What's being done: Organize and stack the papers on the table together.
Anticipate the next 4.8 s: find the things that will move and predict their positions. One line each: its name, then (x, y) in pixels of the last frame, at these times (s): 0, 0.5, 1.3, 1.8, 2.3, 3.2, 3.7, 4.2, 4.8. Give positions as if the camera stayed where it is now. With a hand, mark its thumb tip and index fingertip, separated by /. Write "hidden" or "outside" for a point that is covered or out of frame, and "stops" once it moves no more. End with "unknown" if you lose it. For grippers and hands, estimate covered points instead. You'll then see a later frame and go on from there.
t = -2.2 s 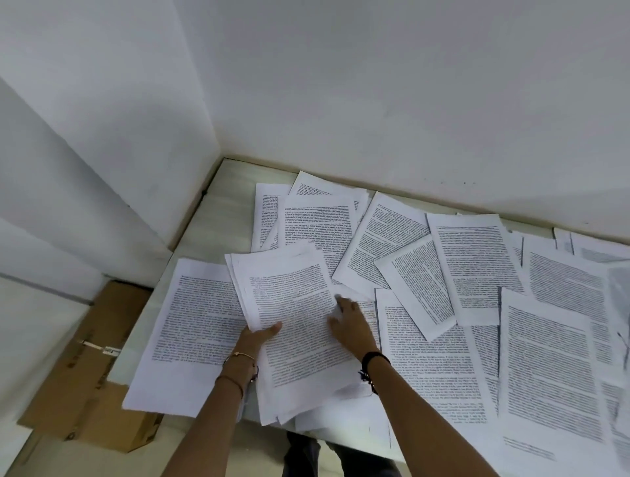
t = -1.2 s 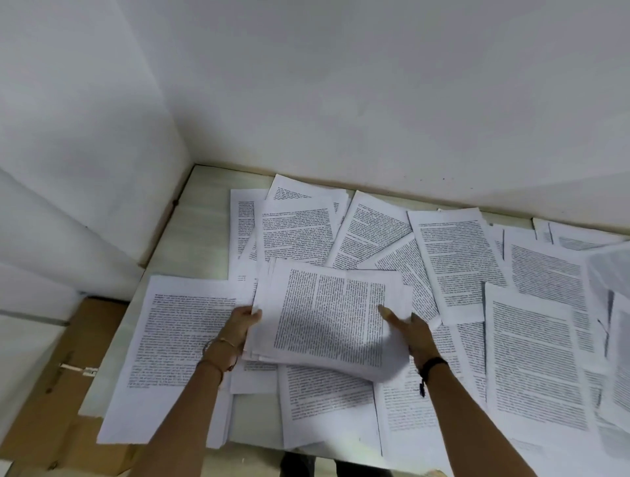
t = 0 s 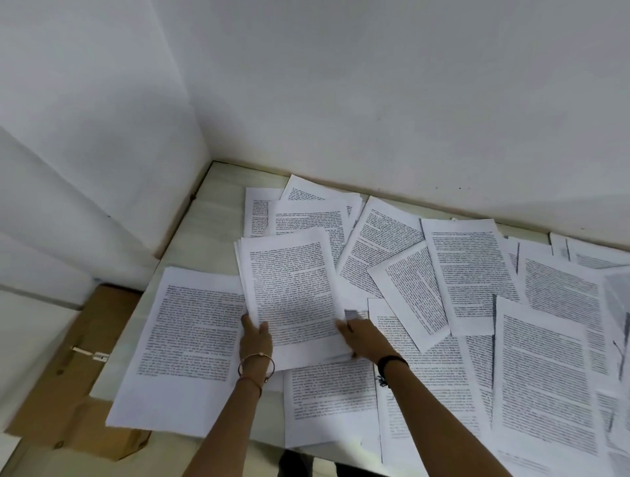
small bundle of printed papers: (290, 297) (240, 322) hidden hidden hidden hidden hidden hidden hidden
bundle of printed papers: (310, 221) (310, 221) (310, 221) (303, 229) (315, 209) (286, 235) (291, 262) (259, 220) (246, 184)
left hand: (266, 322)/(248, 312) (185, 349)/(183, 327) (190, 331)/(188, 316) (253, 264)/(242, 257) (304, 211)/(299, 222) (253, 256)/(247, 252) (275, 293)/(270, 284) (239, 259)/(231, 252) (221, 227)/(226, 219)
right hand: (333, 317)/(346, 341) (280, 324)/(275, 315) (270, 317)/(272, 293) (306, 311)/(304, 273) (297, 278)/(312, 254) (335, 294)/(349, 272) (323, 326)/(331, 307) (309, 317)/(332, 299) (333, 291)/(328, 290)

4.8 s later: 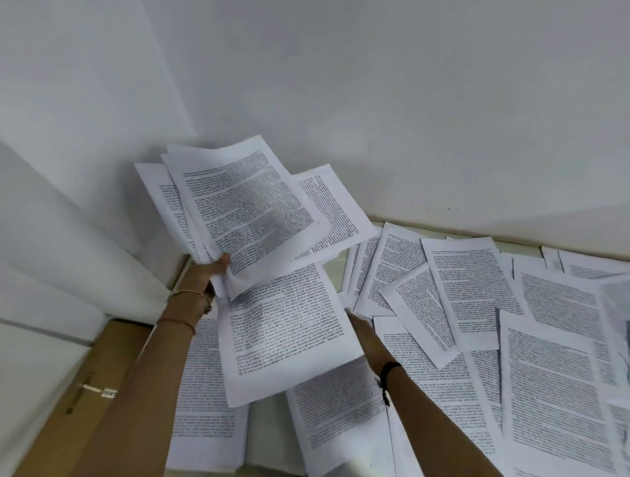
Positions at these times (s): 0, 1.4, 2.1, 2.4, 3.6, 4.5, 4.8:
bundle of printed papers: (251, 216) (346, 289) (345, 294) (339, 291) (343, 307) (353, 297) (337, 295)
printed paper sheet: (394, 266) (412, 236) (355, 317) hidden hidden hidden hidden
left hand: (229, 256)/(233, 249) (310, 316)/(304, 311) (297, 288)/(287, 285) (319, 284)/(301, 294) (286, 302)/(260, 297) (301, 267)/(301, 268) (303, 291)/(291, 303)
right hand: (334, 311)/(330, 311) (375, 231)/(364, 228) (394, 302)/(409, 287) (376, 297)/(379, 277) (443, 355)/(454, 359) (390, 332)/(392, 337) (356, 341)/(354, 343)

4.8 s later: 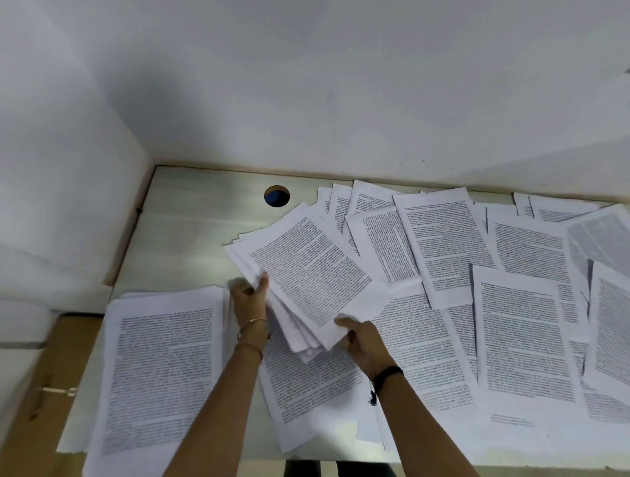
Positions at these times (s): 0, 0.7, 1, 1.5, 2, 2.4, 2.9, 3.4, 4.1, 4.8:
bundle of printed papers: (307, 275) (299, 364) (314, 374) (309, 384) (352, 358) (287, 357) (295, 365) (302, 301) (317, 302) (313, 343)
left hand: (269, 272)/(257, 285) (281, 356)/(241, 350) (285, 370)/(276, 355) (271, 374)/(260, 359) (332, 352)/(312, 337) (257, 357)/(214, 325) (274, 361)/(264, 347) (293, 319)/(283, 308) (289, 320)/(284, 312) (264, 300)/(245, 282)
right hand: (332, 320)/(331, 321) (355, 362)/(350, 331) (355, 373)/(348, 355) (369, 346)/(351, 355) (385, 358)/(393, 325) (365, 336)/(369, 336) (326, 344)/(324, 321) (346, 316)/(358, 301) (361, 355)/(361, 354) (346, 294)/(346, 270)

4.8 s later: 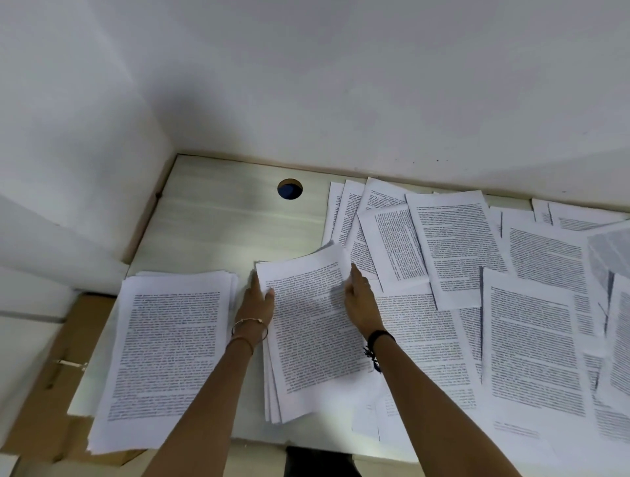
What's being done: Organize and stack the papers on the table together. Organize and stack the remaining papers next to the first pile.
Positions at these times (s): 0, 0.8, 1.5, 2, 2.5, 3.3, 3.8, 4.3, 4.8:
thick pile of printed papers: (162, 356) (162, 356) (181, 346) (194, 340) (261, 291) (247, 291) stops
bundle of printed papers: (315, 332) (311, 321) (166, 362) hidden hidden hidden hidden hidden hidden
loose sheaf of printed papers: (394, 246) (394, 246) (394, 246) (394, 246) (394, 246) (394, 246) (412, 240) (402, 263) (418, 253)
printed paper sheet: (456, 248) (456, 248) (456, 248) (456, 248) (456, 248) (456, 248) (478, 230) (459, 247) (428, 247)
left hand: (270, 286)/(254, 268) (278, 332)/(263, 316) (115, 388)/(102, 368) (144, 357)/(132, 329) (222, 311)/(201, 278) (351, 283)/(354, 272) (400, 262)/(394, 262) (365, 249)/(351, 262) (375, 252)/(369, 247)
right hand: (351, 286)/(353, 263) (350, 318)/(351, 317) (217, 357)/(220, 353) (244, 341)/(238, 339) (303, 308)/(303, 293) (425, 301)/(436, 282) (478, 278)/(477, 258) (470, 250)/(451, 262) (465, 277)/(474, 267)

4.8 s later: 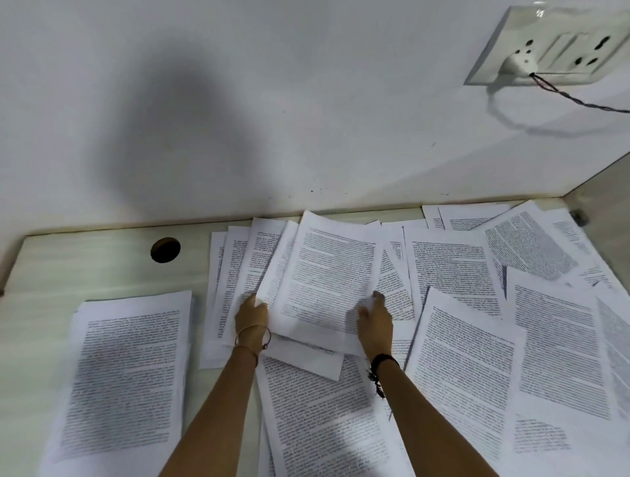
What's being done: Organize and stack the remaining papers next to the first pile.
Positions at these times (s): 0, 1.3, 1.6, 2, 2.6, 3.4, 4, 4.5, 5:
loose sheaf of printed papers: (315, 290) (280, 288) (267, 270) (223, 273) (198, 328) (240, 356) (254, 359) (231, 329) (258, 371)
printed paper sheet: (325, 418) (325, 418) (325, 418) (299, 398) (327, 352) (295, 293) (255, 364) hidden hidden
left hand: (263, 304)/(262, 296) (272, 290)/(263, 284) (234, 278)/(230, 271) (196, 288)/(188, 280) (158, 350)/(150, 344) (217, 369)/(204, 354) (215, 337)/(220, 342) (197, 345)/(193, 337) (222, 382)/(211, 370)
right hand: (362, 310)/(370, 295) (312, 297)/(321, 270) (319, 287)/(337, 267) (294, 324)/(314, 294) (359, 317)/(359, 305) (315, 262)/(316, 262) (301, 312)/(314, 289) (317, 318)/(311, 307) (327, 340)/(324, 340)

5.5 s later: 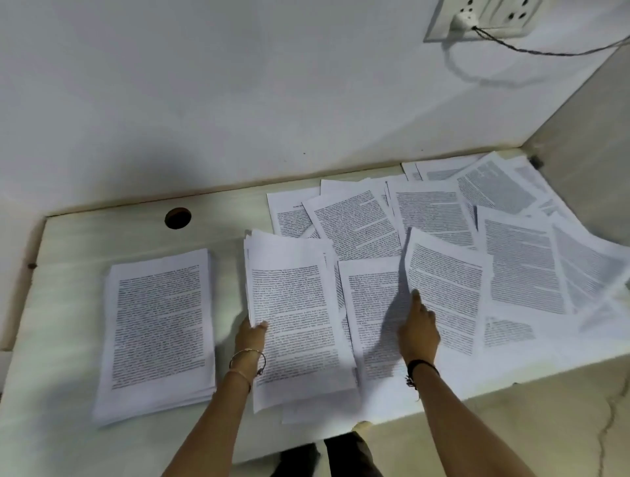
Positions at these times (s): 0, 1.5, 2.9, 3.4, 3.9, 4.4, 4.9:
loose sheaf of printed papers: (295, 320) (288, 344) (281, 336) (268, 318) (293, 305) (313, 304) (312, 297)
printed paper sheet: (445, 300) (382, 309) (280, 331) hidden hidden hidden hidden
left hand: (266, 325)/(262, 317) (260, 355)/(257, 344) (246, 321)/(250, 323) (240, 328)/(230, 307) (254, 319)/(238, 304) (252, 283)/(245, 289) (251, 287)/(243, 295)
right hand: (415, 331)/(417, 293) (340, 323)/(367, 306) (315, 316)/(336, 309) (324, 322)/(327, 336) (347, 312)/(351, 303) (374, 292)/(380, 298) (365, 294)/(365, 304)

